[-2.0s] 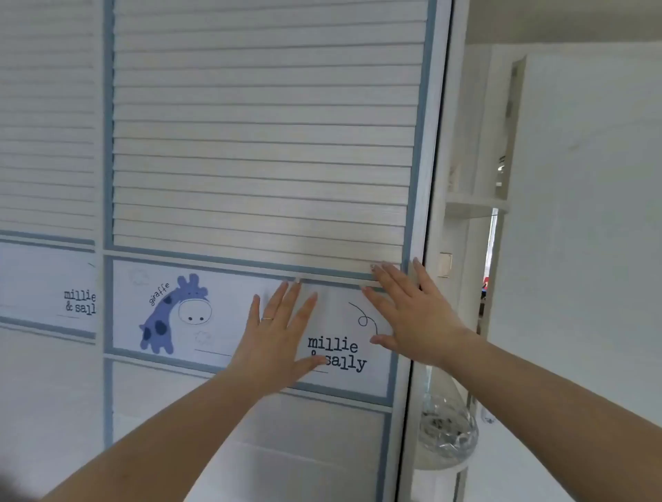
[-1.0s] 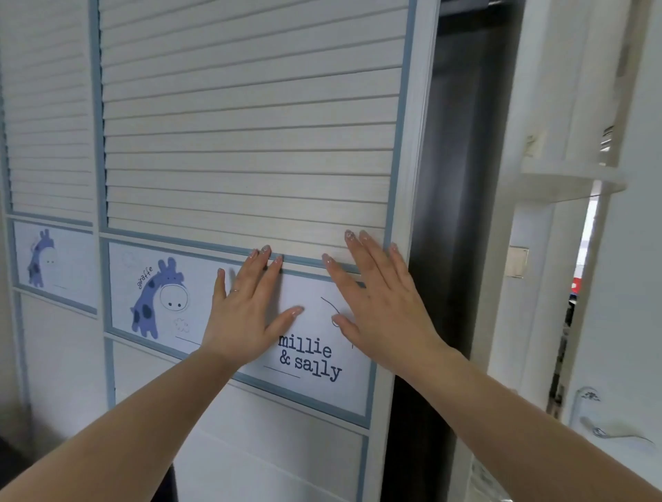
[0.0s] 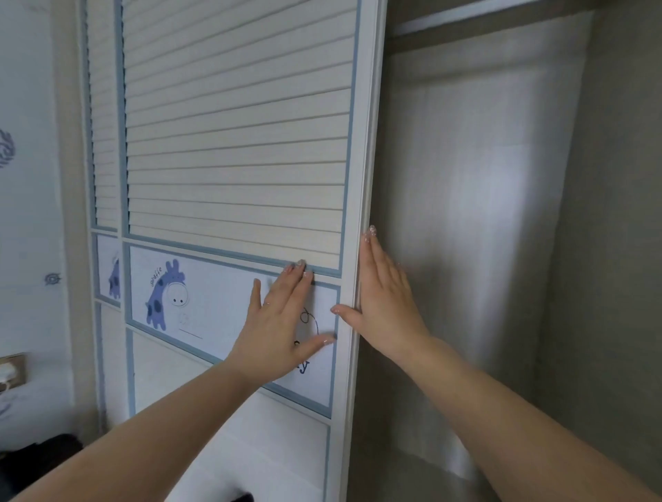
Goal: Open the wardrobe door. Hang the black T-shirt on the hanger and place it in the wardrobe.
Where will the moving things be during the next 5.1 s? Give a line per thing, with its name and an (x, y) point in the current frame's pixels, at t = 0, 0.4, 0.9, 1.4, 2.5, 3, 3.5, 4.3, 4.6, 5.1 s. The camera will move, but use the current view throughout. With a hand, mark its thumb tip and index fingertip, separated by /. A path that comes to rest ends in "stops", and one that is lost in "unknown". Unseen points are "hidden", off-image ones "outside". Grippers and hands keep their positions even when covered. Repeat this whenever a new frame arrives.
white louvered sliding wardrobe door: (236, 233) (211, 231) (181, 226) (158, 220) (145, 231) stops
left hand: (335, 331)/(310, 267) (302, 320)/(277, 264) (262, 306)/(234, 255) (232, 299)/(207, 249) (201, 302)/(181, 267) (15, 481)/outside unknown
right hand: (328, 303)/(369, 231) (277, 292)/(308, 227) (238, 283)/(260, 225) (212, 275)/(234, 224) (211, 271)/(208, 243) (31, 444)/(9, 397) unknown

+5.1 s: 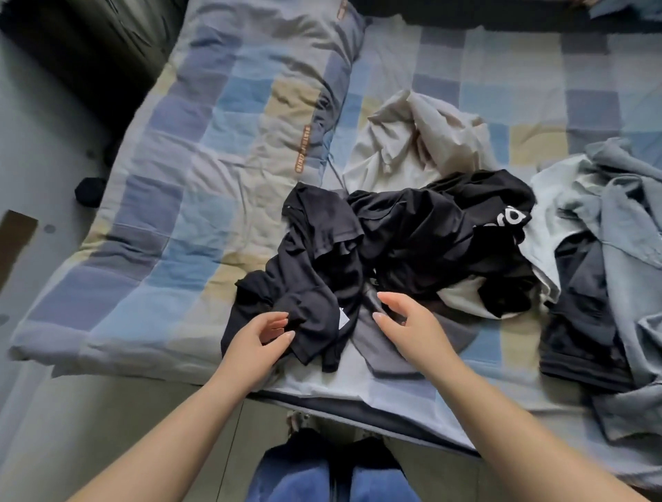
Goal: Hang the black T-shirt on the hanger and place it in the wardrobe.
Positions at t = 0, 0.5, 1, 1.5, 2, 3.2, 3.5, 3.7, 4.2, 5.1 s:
plain black T-shirt: (302, 279) (300, 285) (289, 268) (268, 292) (345, 296) hidden hidden hidden hidden hidden
left hand: (293, 334)/(291, 315) (288, 325)/(273, 303) (261, 261)/(272, 272) (250, 251)/(266, 236) (282, 220)/(271, 221) unknown
right hand: (373, 313)/(374, 291) (322, 317)/(338, 298) (258, 287)/(243, 282) (291, 217)/(297, 220) (379, 126)/(328, 117) unknown

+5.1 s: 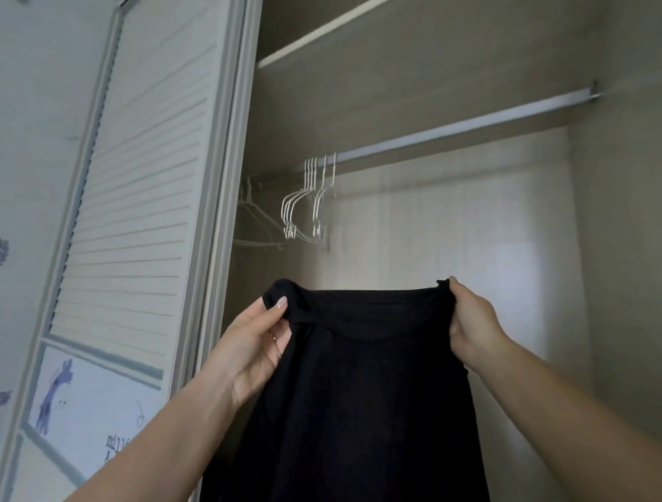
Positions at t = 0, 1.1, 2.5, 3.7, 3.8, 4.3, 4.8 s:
plain black T-shirt: (362, 398) (290, 290) (344, 402) (309, 469) (310, 464) (324, 457) (343, 448)
white wire hanger: (327, 212) (326, 208) (397, 304) (361, 361) (360, 359) (352, 356) (352, 374)
left hand: (292, 304)/(301, 291) (293, 227)/(300, 220) (366, 314)/(375, 320) (313, 368)/(324, 367) (314, 363)/(325, 356) (316, 343)/(325, 335) (366, 343)/(366, 339)
right hand: (444, 276)/(427, 285) (314, 192)/(317, 206) (467, 301)/(445, 308) (478, 363)/(452, 368) (477, 361)/(455, 366) (469, 356)/(447, 361) (455, 377)/(432, 383)

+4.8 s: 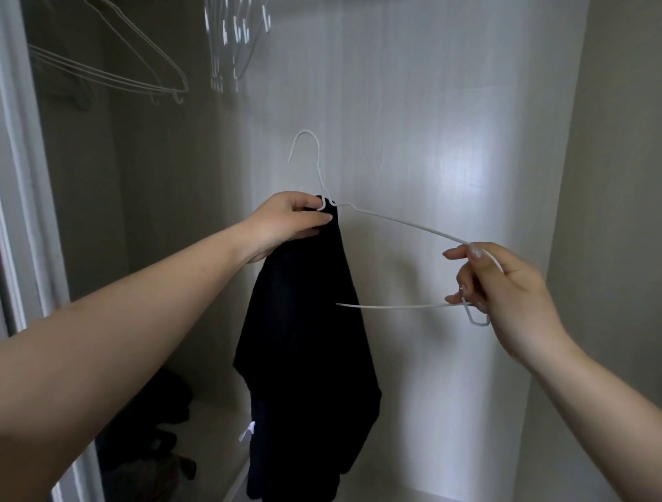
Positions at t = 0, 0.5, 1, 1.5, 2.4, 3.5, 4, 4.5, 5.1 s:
plain black T-shirt: (307, 352) (347, 374) (345, 396) (320, 378) (384, 396) (433, 368) (539, 267) outside outside
white wire hanger: (352, 254) (360, 260) (372, 264) (303, 277) (356, 275) (431, 215) (557, 82) outside outside
left hand: (330, 219)/(329, 213) (339, 201)/(329, 220) (353, 197)/(334, 220) (286, 219)/(271, 243) (339, 235)/(327, 246) (355, 193)/(325, 222) (501, 107)/(473, 102) outside outside
right hand: (469, 248)/(444, 258) (398, 351)/(377, 325) (327, 359)/(327, 337) (405, 351)/(418, 346) (441, 293)/(430, 294) (522, 252)/(491, 232) outside/(630, 76) outside outside

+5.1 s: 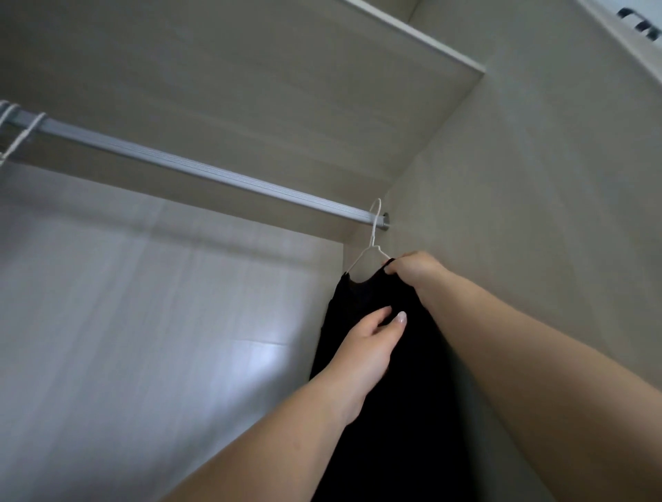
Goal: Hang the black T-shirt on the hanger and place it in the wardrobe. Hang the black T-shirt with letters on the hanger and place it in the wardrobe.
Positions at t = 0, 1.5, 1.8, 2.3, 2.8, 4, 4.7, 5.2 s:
plain black T-shirt: (398, 393) outside stops
right hand: (384, 272)/(387, 272) outside unknown

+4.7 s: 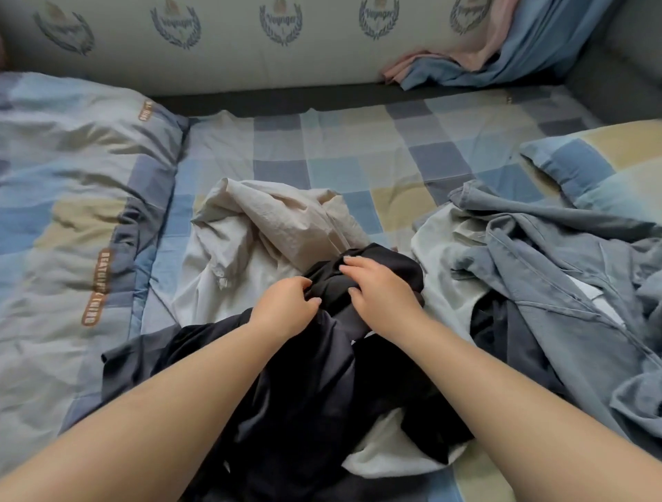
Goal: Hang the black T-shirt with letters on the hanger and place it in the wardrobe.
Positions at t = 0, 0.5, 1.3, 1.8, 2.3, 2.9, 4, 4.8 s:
black T-shirt with white letters: (336, 347) (331, 351) (333, 410) hidden hidden hidden hidden hidden
left hand: (319, 296)/(311, 281) (328, 300)/(327, 294) (248, 442)/(229, 395) unknown
right hand: (351, 283)/(338, 260) (336, 296)/(325, 289) (493, 499)/(517, 462) unknown

